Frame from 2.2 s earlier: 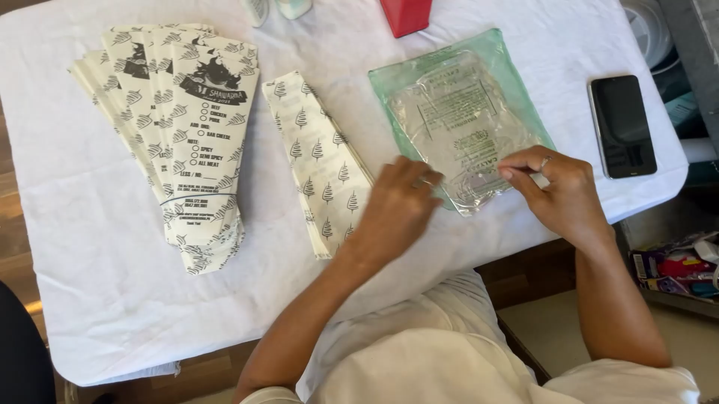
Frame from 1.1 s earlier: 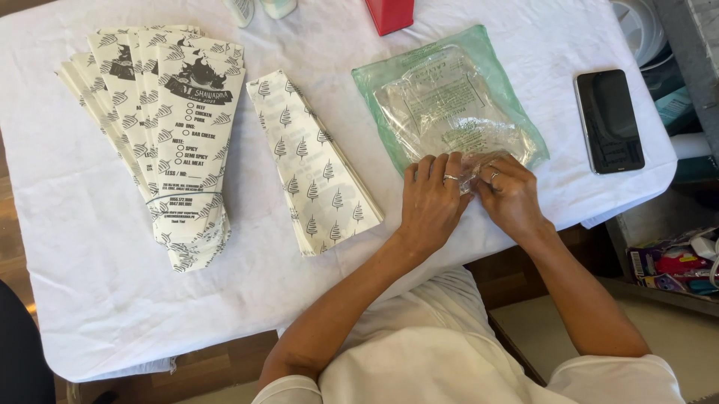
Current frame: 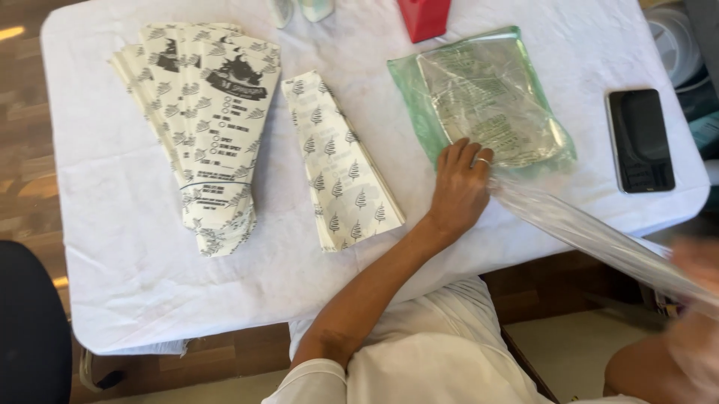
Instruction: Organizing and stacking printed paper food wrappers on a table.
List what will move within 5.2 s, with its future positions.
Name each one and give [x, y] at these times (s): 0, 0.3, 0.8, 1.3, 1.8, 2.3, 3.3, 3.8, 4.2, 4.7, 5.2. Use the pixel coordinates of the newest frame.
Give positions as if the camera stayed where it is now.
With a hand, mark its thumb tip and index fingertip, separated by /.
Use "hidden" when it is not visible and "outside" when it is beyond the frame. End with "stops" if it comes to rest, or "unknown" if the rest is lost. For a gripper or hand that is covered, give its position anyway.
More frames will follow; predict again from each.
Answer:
green pack of plastic bags: [481, 101] [481, 101] [481, 101] [481, 101] [481, 101] [481, 101] [514, 51] [524, 37] stops
clear plastic bag: [590, 233] [569, 235] [532, 237] [489, 221] [494, 239] [467, 250] [444, 241] [416, 222] [399, 215] [434, 226] [378, 211]
left hand: [471, 165]/[486, 153] [513, 208]/[538, 158] [497, 195]/[489, 180] [472, 183]/[465, 184] [485, 189]/[455, 190] [472, 193]/[474, 154] [494, 142]/[507, 134] [391, 169]/[385, 147] [378, 221]/[368, 202] [308, 233]/[310, 222] [245, 230]/[231, 226]

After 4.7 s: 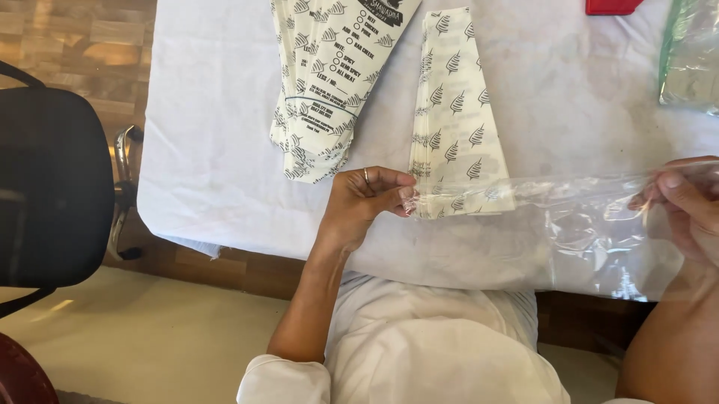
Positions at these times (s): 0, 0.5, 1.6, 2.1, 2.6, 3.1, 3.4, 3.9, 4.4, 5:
clear plastic bag: [562, 230] [499, 192] [375, 227] [419, 191] stops
loose stack of printed paper wrappers: [455, 118] [455, 118] [455, 118] [457, 115] [455, 118] [559, 58] [566, 110] [592, 60] [585, 69] [577, 73]
left hand: [409, 190]/[411, 179] [349, 164]/[338, 155] [349, 194]/[356, 198] [433, 114]/[410, 117] [431, 120]/[412, 112] [503, 115]/[469, 42] [527, 134]/[497, 39] [530, 120]/[521, 33] [550, 136]/[523, 3] [532, 122]/[500, 25]
right hand: [667, 176]/[658, 173] [574, 196]/[579, 198] [457, 215]/[469, 207] [450, 120]/[485, 101] [446, 124]/[483, 96] [526, 113]/[601, 44] [521, 129]/[679, 52] [526, 116]/[578, 49] [519, 134]/[619, 35] [610, 194]/outside

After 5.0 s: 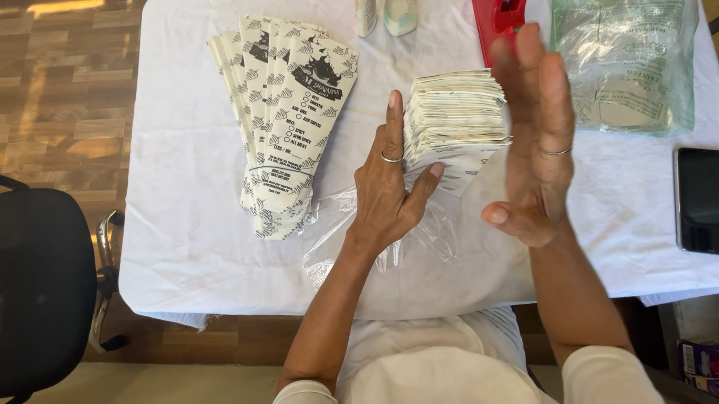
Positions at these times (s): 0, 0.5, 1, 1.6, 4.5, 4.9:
loose stack of printed paper wrappers: [455, 126] [455, 128] [459, 126] [452, 121] [466, 146] [461, 151]
left hand: [438, 164]/[391, 100] [439, 164]/[391, 98] [441, 168]/[397, 101] [437, 163]/[390, 97] [433, 197]/[406, 154] [427, 199]/[407, 166]
right hand: [484, 213]/[546, 68] [526, 116]/[505, 76] [515, 88]/[515, 94] [472, 153]/[463, 94] [458, 201]/[507, 113] [448, 196]/[461, 149]

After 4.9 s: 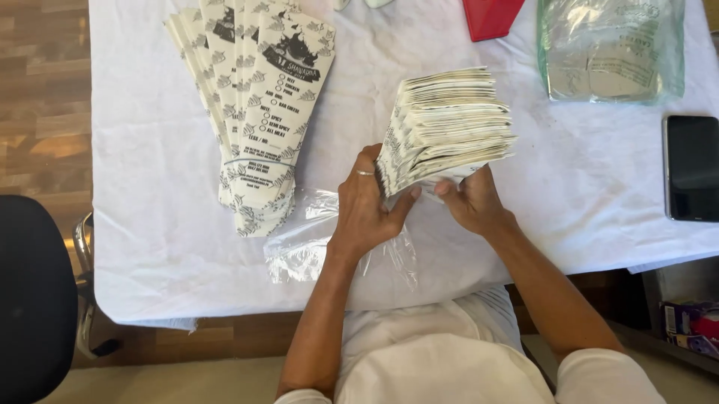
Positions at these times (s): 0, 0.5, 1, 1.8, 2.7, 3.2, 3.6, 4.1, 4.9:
loose stack of printed paper wrappers: [446, 132] [440, 122] [428, 143] [449, 139] [444, 146] [433, 160] [412, 201] [426, 200] [434, 200]
left hand: [412, 186]/[389, 152] [416, 176]/[397, 157] [423, 198]/[383, 137] [416, 183]/[395, 167] [391, 204]/[387, 191] [389, 206]/[387, 203] [399, 202]/[396, 185] [432, 204]/[417, 192] [425, 201]/[421, 181]
right hand: [434, 181]/[445, 130] [443, 173]/[455, 127] [470, 176]/[454, 143] [452, 171]/[454, 136] [453, 205]/[452, 195] [439, 190]/[440, 180] [437, 220]/[437, 214] [439, 200]/[431, 182] [451, 201]/[441, 163]

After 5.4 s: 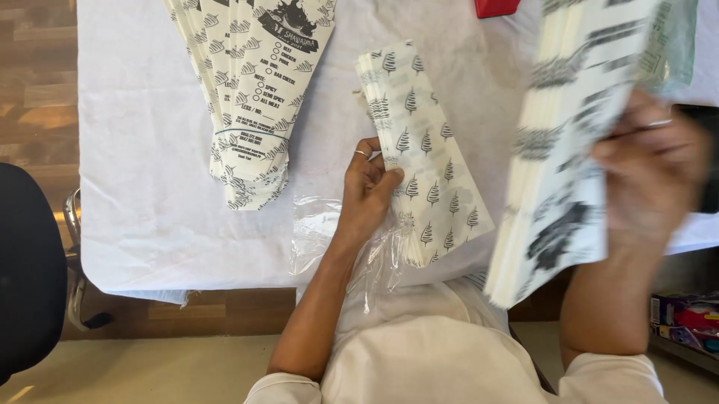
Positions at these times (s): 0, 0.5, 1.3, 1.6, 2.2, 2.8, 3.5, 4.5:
loose stack of printed paper wrappers: [494, 157] [459, 127] [479, 132] [477, 125] [491, 157] [491, 166] [499, 161] [462, 173]
left hand: [402, 170]/[396, 146] [433, 179]/[421, 149] [450, 191]/[425, 149] [438, 194]/[418, 133] [464, 200]/[426, 113] [459, 208]/[432, 117] [464, 196]/[457, 122] [433, 207]/[416, 208]
right hand: [581, 151]/[591, 93] [472, 163]/[501, 100] [448, 205]/[459, 152] [458, 185]/[472, 142] [474, 221]/[506, 160] [502, 276]/[516, 105] [477, 200]/[485, 165] [468, 194]/[472, 170]

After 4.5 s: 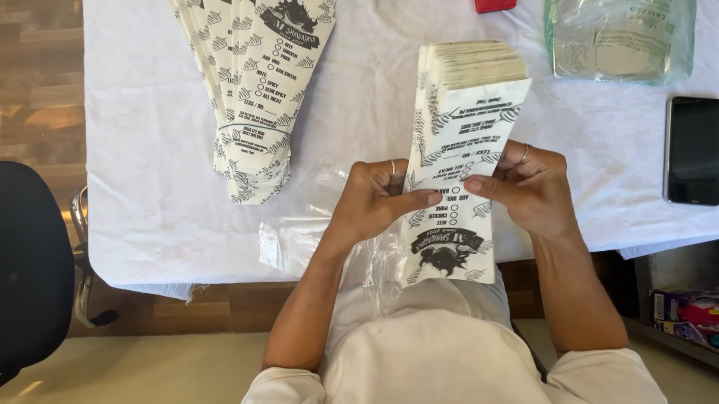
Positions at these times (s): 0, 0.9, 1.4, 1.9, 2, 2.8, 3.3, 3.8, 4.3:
clear plastic bag: [320, 238] [320, 238] [373, 183] [385, 177] [385, 171] [378, 173] [378, 173] [395, 122] [393, 128]
loose stack of printed paper wrappers: [461, 166] [491, 197] [489, 203] [513, 233] [513, 234] [519, 163] [508, 227] [536, 197] [493, 194]
left hand: [432, 200]/[415, 201] [421, 156]/[433, 130] [373, 169]/[410, 144] [414, 189]/[457, 134] [421, 190]/[460, 136] [474, 202]/[463, 200] [443, 238]/[432, 238] [390, 173]/[439, 122] [429, 202]/[443, 121]
right hand: [467, 187]/[471, 163] [504, 186]/[491, 172] [489, 194]/[481, 166] [501, 229]/[484, 178] [502, 231]/[483, 181] [513, 171]/[539, 138] [472, 244]/[489, 231] [574, 217]/[578, 172] [520, 204]/[512, 176]

